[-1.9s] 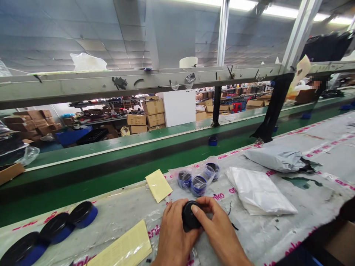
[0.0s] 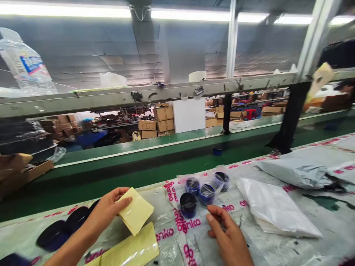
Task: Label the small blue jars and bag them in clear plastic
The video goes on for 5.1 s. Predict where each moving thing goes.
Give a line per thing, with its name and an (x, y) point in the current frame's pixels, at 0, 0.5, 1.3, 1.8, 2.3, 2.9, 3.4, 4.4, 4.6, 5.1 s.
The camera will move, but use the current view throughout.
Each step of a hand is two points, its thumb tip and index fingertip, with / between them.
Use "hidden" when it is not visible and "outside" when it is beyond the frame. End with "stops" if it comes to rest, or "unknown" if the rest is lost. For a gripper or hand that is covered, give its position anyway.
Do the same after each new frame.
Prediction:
blue jar with black lid: (188, 205) (188, 205) (188, 205) (192, 208) (191, 213) (188, 220) (188, 220) (189, 217) (191, 218) (185, 209)
folded yellow label sheet: (135, 210) (128, 220) (113, 243) stops
small clear plastic bag: hidden hidden (270, 203) (267, 204) (212, 204) (203, 204) (185, 189) (192, 209) (193, 212) (189, 205)
right hand: (209, 215)/(208, 210) (259, 212)/(253, 201) (280, 230)/(277, 226) (273, 210)/(274, 212) (211, 204)/(216, 208) (212, 197)/(213, 198) (198, 190)/(197, 195) (210, 222)/(204, 227) (211, 226)/(204, 231) (201, 197)/(202, 204)

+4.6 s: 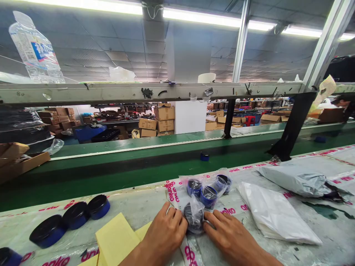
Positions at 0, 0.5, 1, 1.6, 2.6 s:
blue jar with black lid: (194, 217) (191, 208) (192, 209) (194, 218) (196, 221)
small clear plastic bag: (194, 211) (191, 204) (192, 206) (195, 213) (199, 215)
left hand: (180, 221)/(181, 222) (180, 202)/(178, 209) (180, 198)/(175, 214) (184, 200)/(179, 217) (193, 212)/(196, 217)
right hand: (212, 226)/(205, 231) (204, 196)/(205, 204) (205, 202)/(197, 198) (206, 193)/(205, 189) (211, 194)/(207, 197)

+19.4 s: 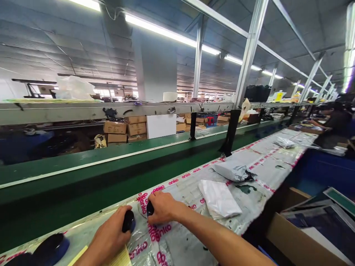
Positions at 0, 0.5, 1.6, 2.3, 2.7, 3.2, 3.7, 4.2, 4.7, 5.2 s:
blue jar with black lid: (128, 221) (131, 223) (126, 231) (124, 232) stops
blue jar with black lid: (150, 209) (154, 213) (151, 217) (146, 221) stops
left hand: (124, 233)/(133, 210) (130, 238)/(134, 215) outside outside outside outside outside outside outside outside
right hand: (149, 223)/(151, 206) (165, 223)/(162, 213) (157, 223)/(152, 202) (117, 243)/(120, 221) (128, 240)/(116, 225) outside/(109, 248) outside outside outside outside

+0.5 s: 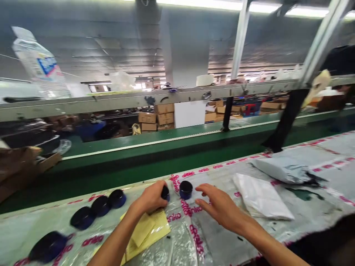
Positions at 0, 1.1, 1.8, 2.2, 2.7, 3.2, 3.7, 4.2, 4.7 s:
folded yellow label sheet: (141, 228) (137, 229) (138, 228) (137, 238) (144, 244) (141, 254) (140, 258) (141, 262) (143, 261)
blue jar with black lid: (165, 194) (161, 198) stops
blue jar with black lid: (186, 190) (182, 193) (179, 194) stops
left hand: (165, 204)/(167, 188) (130, 242)/(129, 222) (128, 231)/(129, 219) (125, 233)/(126, 224) (128, 231)/(129, 224) (142, 232)/(139, 220) (143, 234)/(142, 226) (142, 228)/(144, 243) (145, 231)/(146, 246)
right hand: (196, 200)/(193, 192) (187, 199)/(182, 182) (155, 205)/(156, 190) (163, 205)/(154, 192) (152, 225)/(151, 207) (149, 224)/(149, 218) (146, 229)/(145, 229) (149, 232)/(149, 234) (153, 233)/(153, 238)

